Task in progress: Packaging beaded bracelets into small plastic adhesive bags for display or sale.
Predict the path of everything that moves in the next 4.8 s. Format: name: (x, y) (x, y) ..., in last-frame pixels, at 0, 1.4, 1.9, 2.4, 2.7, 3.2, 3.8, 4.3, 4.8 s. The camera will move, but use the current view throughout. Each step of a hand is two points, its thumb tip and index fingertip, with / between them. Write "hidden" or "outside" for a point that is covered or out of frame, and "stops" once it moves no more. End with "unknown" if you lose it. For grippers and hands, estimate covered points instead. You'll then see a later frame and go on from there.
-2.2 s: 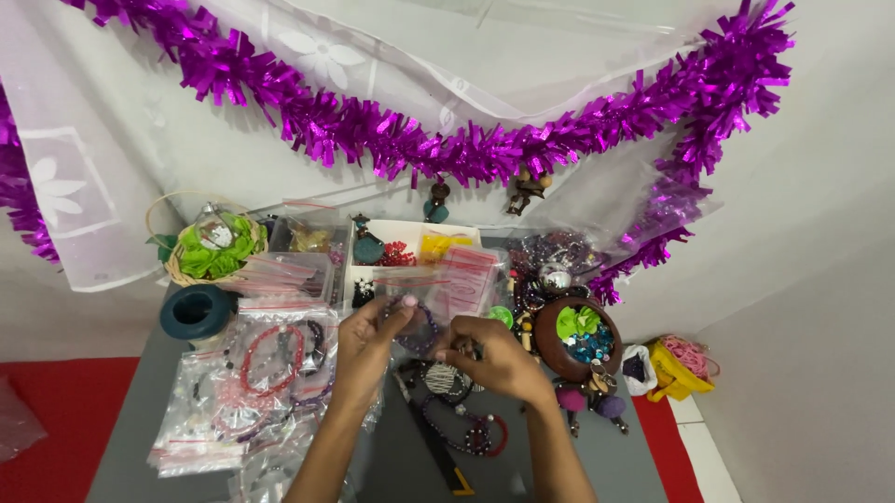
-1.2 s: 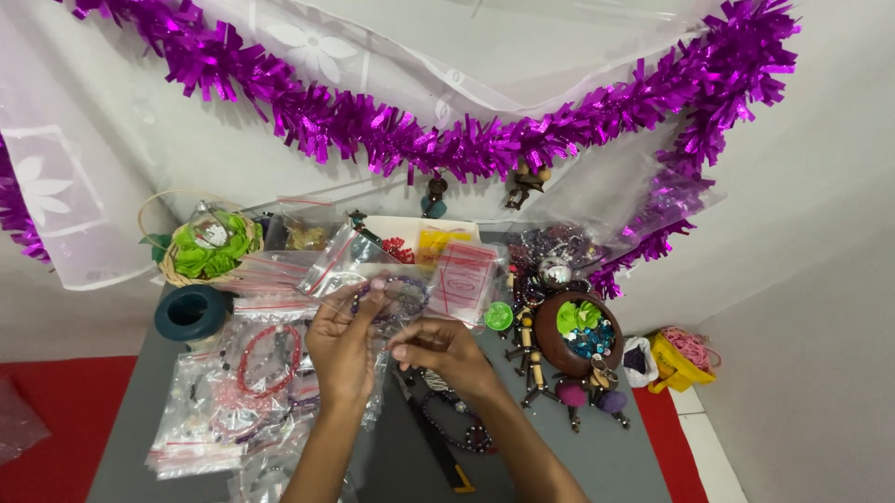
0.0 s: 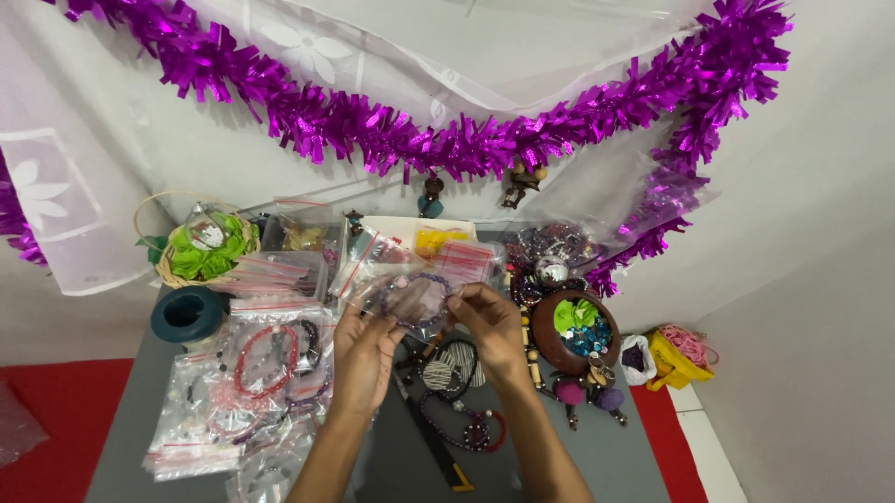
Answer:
clear bag with purple beaded bracelet: (406, 296) (382, 300) (383, 302) (391, 305) (405, 296) (405, 294) (396, 303) (395, 295) (397, 289)
left hand: (394, 317)/(382, 280) (364, 292)/(370, 280) (365, 289)/(371, 274) (376, 294)/(384, 284) (382, 311)/(395, 286) (383, 307)/(389, 276) (387, 303)/(382, 293) (366, 301)/(378, 302) (373, 305)/(381, 298)
right hand: (453, 300)/(453, 301) (407, 347)/(406, 334) (420, 324)/(420, 312) (442, 305)/(442, 301) (468, 290)/(462, 291) (440, 312)/(443, 308) (433, 318)/(437, 314) (436, 318)/(437, 313) (425, 321)/(426, 320)

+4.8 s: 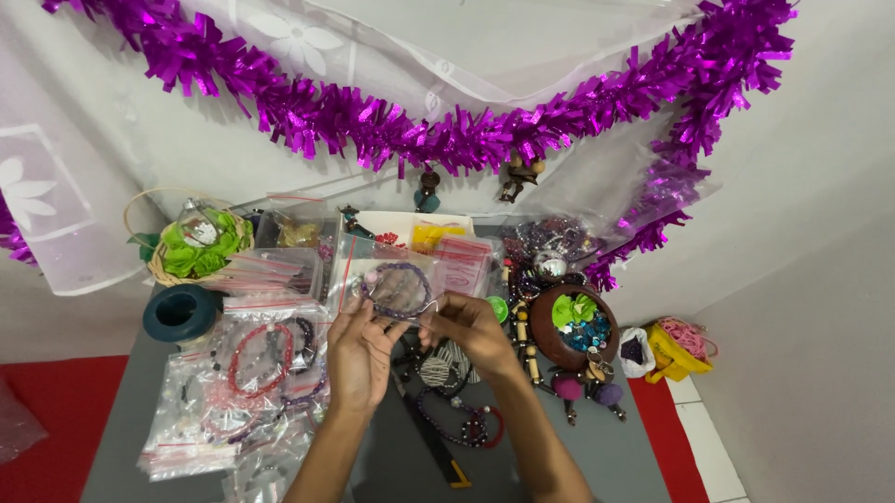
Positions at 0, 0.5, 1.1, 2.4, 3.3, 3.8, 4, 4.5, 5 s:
clear bag with purple beaded bracelet: (392, 286) (392, 283) (390, 282) (403, 296) (416, 318) (420, 351) (419, 351) stops
left hand: (367, 302)/(375, 295) (373, 307)/(380, 286) (374, 312)/(376, 285) (392, 305)/(390, 296) (412, 305)/(417, 296) (425, 343)/(436, 324) (422, 339)/(434, 328) (420, 337)/(429, 337) (419, 338)/(432, 314)
right hand: (421, 318)/(421, 318) (424, 309)/(424, 308) (422, 305)/(423, 307) (450, 285)/(445, 284) (442, 312)/(446, 291) (434, 336)/(442, 327) (428, 336)/(436, 326) (426, 338)/(431, 323) (444, 319)/(438, 317)

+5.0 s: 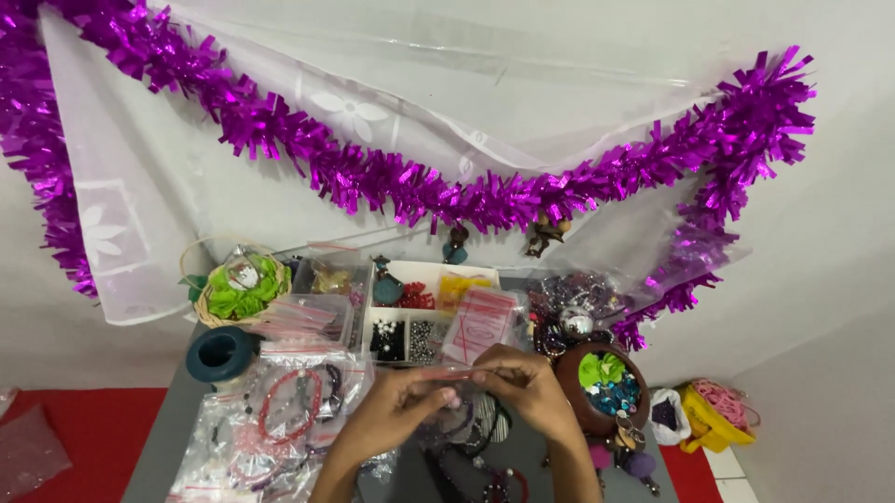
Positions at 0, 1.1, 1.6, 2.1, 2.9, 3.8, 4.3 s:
clear bag with purple beaded bracelet: (446, 404) (461, 403) (468, 410) (467, 403) stops

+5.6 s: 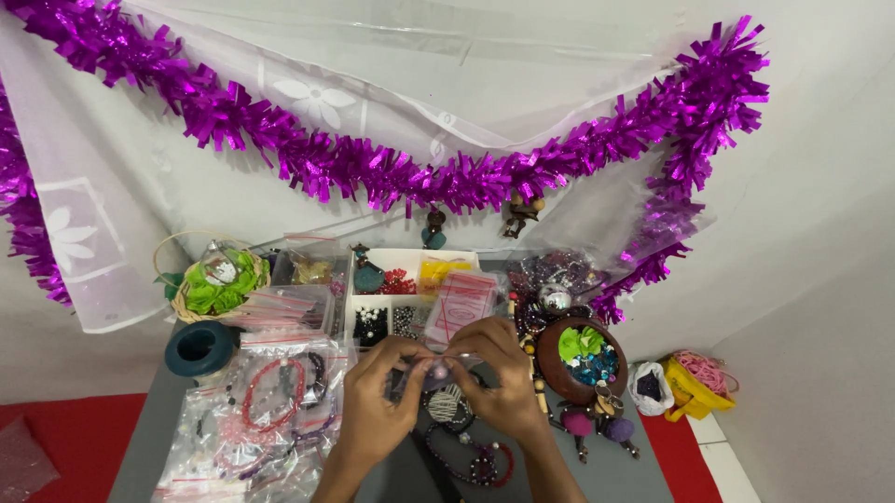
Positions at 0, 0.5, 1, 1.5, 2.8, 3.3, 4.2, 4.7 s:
clear bag with purple beaded bracelet: (439, 374) (435, 374) (431, 375) (433, 377) (432, 355) (437, 335) (442, 345) (425, 394)
left hand: (426, 363)/(426, 353) (417, 358)/(418, 350) (412, 359)/(412, 349) (413, 359)/(415, 352) (412, 351)/(412, 339) (414, 356)/(394, 308) (401, 360)/(405, 346) (401, 387)/(406, 388)
right hand: (444, 358)/(446, 353) (458, 354)/(460, 347) (468, 352)/(466, 345) (463, 356)/(465, 346) (463, 336)/(467, 351) (479, 348)/(478, 337) (491, 331)/(483, 315) (453, 377)/(442, 354)

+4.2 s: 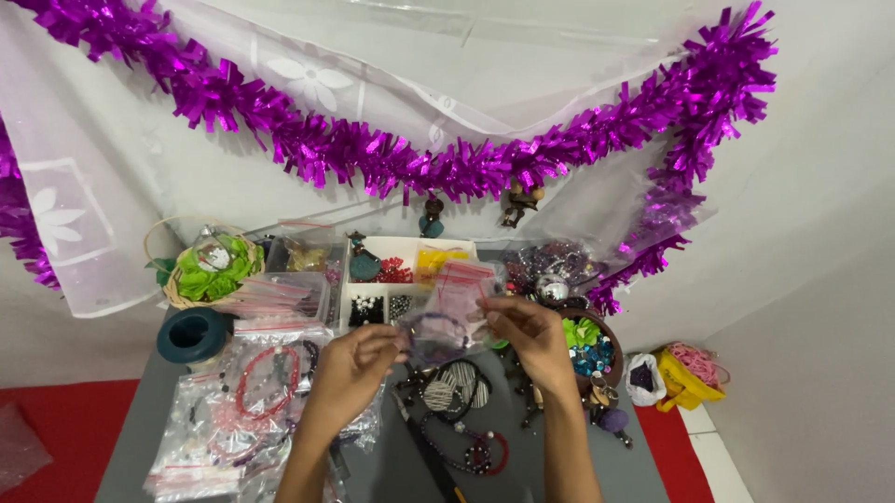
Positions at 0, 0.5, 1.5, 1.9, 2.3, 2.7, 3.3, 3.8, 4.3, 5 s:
clear bag with purple beaded bracelet: (441, 333) (423, 381) (270, 368) (263, 367) (254, 367) stops
empty clear plastic bag: hidden hidden (453, 297) (453, 307) (447, 399) (439, 361) (441, 347) (437, 350) (437, 337) (437, 326)
left hand: (398, 347)/(402, 333) (399, 374)/(403, 375) (260, 334)/(248, 339) (297, 330)/(298, 335) (438, 372)/(445, 373) (429, 366)/(424, 361) (438, 363)/(434, 364) (437, 362)/(430, 361) (435, 359)/(429, 362) (418, 358)/(414, 357)
right hand: (489, 319)/(482, 303) (451, 364)/(441, 341) (446, 333)/(452, 320) (463, 324)/(457, 321) (463, 364)/(468, 372) (445, 363)/(460, 355) (427, 376)/(440, 374) (428, 383)/(435, 368) (436, 366)/(451, 375) (456, 330)/(456, 334)

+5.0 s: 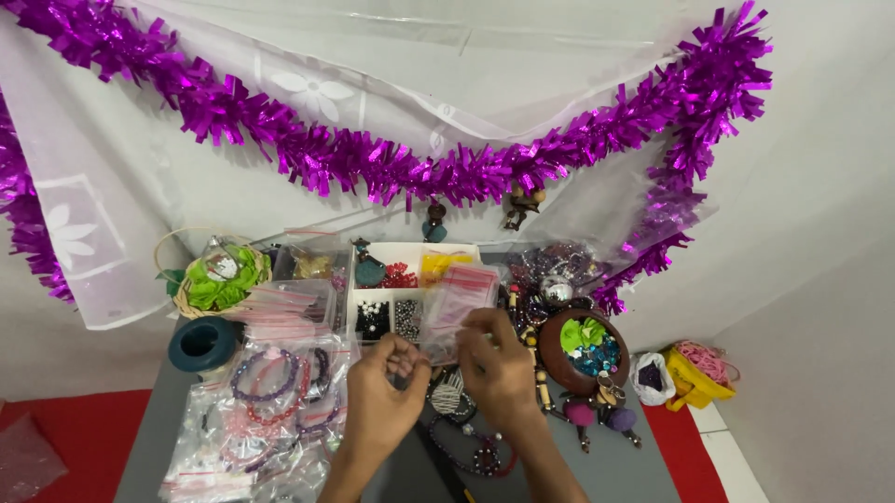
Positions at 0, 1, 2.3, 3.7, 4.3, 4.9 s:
empty clear plastic bag: (442, 333) (456, 350) (446, 372) (401, 351) stops
red beaded bracelet: (501, 458) (501, 458) (501, 458) (501, 458) (501, 458) (486, 398)
dark beaded bracelet: (454, 443) (454, 443) (454, 443) hidden (479, 399) (437, 433)
left hand: (424, 365)/(420, 364) (413, 355)/(408, 351) (465, 397)/(451, 333) (419, 366)/(399, 314) (418, 367)/(393, 315) (423, 375)/(401, 317)
right hand: (460, 337)/(460, 340) (491, 357)/(487, 358) (462, 378)/(446, 360) (498, 430)/(501, 434) (490, 403)/(480, 391) (496, 403)/(486, 398)

